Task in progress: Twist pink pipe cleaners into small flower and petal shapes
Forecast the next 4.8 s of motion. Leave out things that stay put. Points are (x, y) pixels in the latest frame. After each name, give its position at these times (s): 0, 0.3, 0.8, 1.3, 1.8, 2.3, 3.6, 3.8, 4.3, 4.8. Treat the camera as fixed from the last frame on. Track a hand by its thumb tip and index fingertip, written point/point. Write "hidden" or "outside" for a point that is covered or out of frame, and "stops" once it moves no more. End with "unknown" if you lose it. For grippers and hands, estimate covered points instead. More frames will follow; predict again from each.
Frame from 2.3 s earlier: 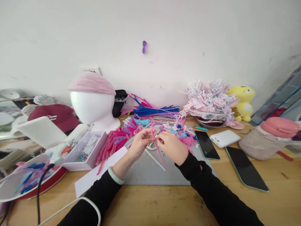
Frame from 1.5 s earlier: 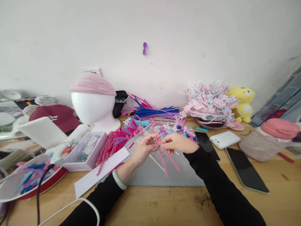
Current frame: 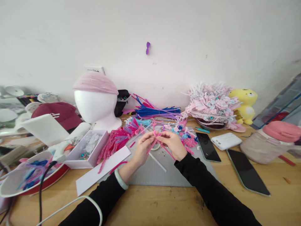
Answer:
pink pipe cleaner flower: (156, 136) (157, 135) (159, 138) (158, 139) (159, 138) (160, 140) (159, 148) (159, 148) (156, 153) (160, 147)
left hand: (156, 138)/(157, 133) (158, 139)/(159, 132) (159, 141)/(163, 135) (159, 139)/(162, 135) (159, 140)/(161, 135) (160, 143)/(162, 137) (162, 149)/(163, 150) (161, 149)/(160, 153) (154, 151)/(154, 155) (161, 146)/(161, 147)
right hand: (157, 137)/(158, 137) (158, 136)/(159, 134) (162, 135)/(164, 143) (162, 139)/(159, 140) (159, 138)/(162, 144) (160, 140)/(160, 142) (161, 144)/(163, 147) (161, 145)/(164, 149) (158, 153)/(160, 155) (159, 149)/(162, 152)

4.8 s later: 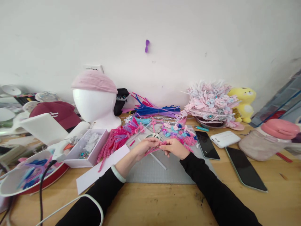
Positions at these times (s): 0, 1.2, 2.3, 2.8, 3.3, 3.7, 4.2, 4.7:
pink pipe cleaner flower: (159, 146) (160, 142) (158, 140) (158, 138) (159, 138) (159, 137) (158, 139) (158, 140)
left hand: (161, 145)/(161, 146) (158, 142)/(160, 140) (156, 139)/(159, 135) (159, 138)/(158, 136) (159, 139)/(155, 129) (159, 136)/(154, 132) (158, 135)/(158, 139) (157, 140)/(155, 145)
right hand: (159, 147)/(161, 150) (159, 142)/(160, 146) (157, 146)/(159, 149) (161, 141)/(161, 144) (160, 140)/(159, 143) (160, 141)/(159, 142) (159, 141)/(160, 145) (160, 142)/(163, 149)

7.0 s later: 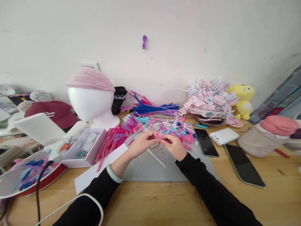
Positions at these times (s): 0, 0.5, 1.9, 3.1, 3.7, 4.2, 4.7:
pink pipe cleaner flower: (159, 137) (158, 139) (157, 136) (154, 144) stops
left hand: (160, 139)/(159, 141) (159, 143)/(159, 143) (158, 135)/(157, 139) (154, 141)/(154, 143) (154, 141)/(155, 142) (154, 142)/(155, 144) (155, 144)/(155, 146)
right hand: (161, 141)/(162, 144) (160, 142)/(161, 145) (164, 141)/(159, 138) (158, 145)/(156, 146) (160, 143)/(157, 142) (158, 147)/(154, 144) (160, 143)/(159, 145)

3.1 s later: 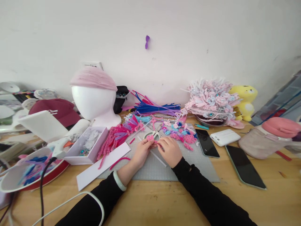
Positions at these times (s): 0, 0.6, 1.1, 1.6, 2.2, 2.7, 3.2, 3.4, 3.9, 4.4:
left hand: (155, 140)/(155, 142) (155, 140)/(156, 141) (155, 141)/(156, 143) (156, 143)/(156, 145) (153, 139)/(160, 151) (158, 148)/(159, 149) (156, 145)/(157, 151) (158, 147)/(157, 151) (156, 143)/(157, 149) (155, 144)/(156, 147)
right hand: (159, 145)/(157, 145) (161, 143)/(158, 142) (159, 146)/(155, 143) (161, 143)/(160, 144) (162, 141)/(163, 144) (161, 142)/(162, 146) (161, 143)/(161, 145) (161, 142)/(160, 144) (163, 141)/(162, 144) (163, 143)/(159, 145)

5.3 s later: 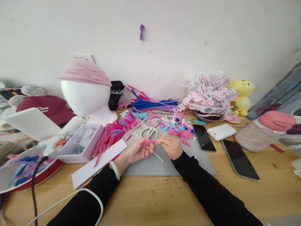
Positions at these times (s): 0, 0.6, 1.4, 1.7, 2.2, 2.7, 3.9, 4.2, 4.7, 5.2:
left hand: (150, 137)/(152, 147) (154, 143)/(152, 146) (152, 140)/(155, 141) (150, 140)/(152, 138) (150, 140)/(150, 140) (148, 136)/(148, 133) (147, 137)/(148, 143) (151, 143)/(149, 141) (147, 141)/(147, 139) (147, 141)/(148, 140)

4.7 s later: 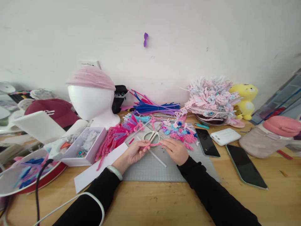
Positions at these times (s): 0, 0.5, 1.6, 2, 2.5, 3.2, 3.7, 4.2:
pink pipe cleaner flower: (150, 146) (151, 146) (153, 145) (153, 150) (153, 145) (153, 119) stops
left hand: (150, 145)/(150, 143) (150, 145)/(150, 143) (152, 147)/(152, 143) (156, 149)/(154, 144) (150, 139)/(148, 138) (148, 136)/(147, 136) stops
right hand: (164, 146)/(159, 143) (162, 148)/(160, 146) (164, 143)/(164, 148) (158, 153)/(157, 155) (158, 151)/(159, 158) (154, 123)/(154, 126) (150, 120)/(153, 120) (145, 105)/(146, 104)

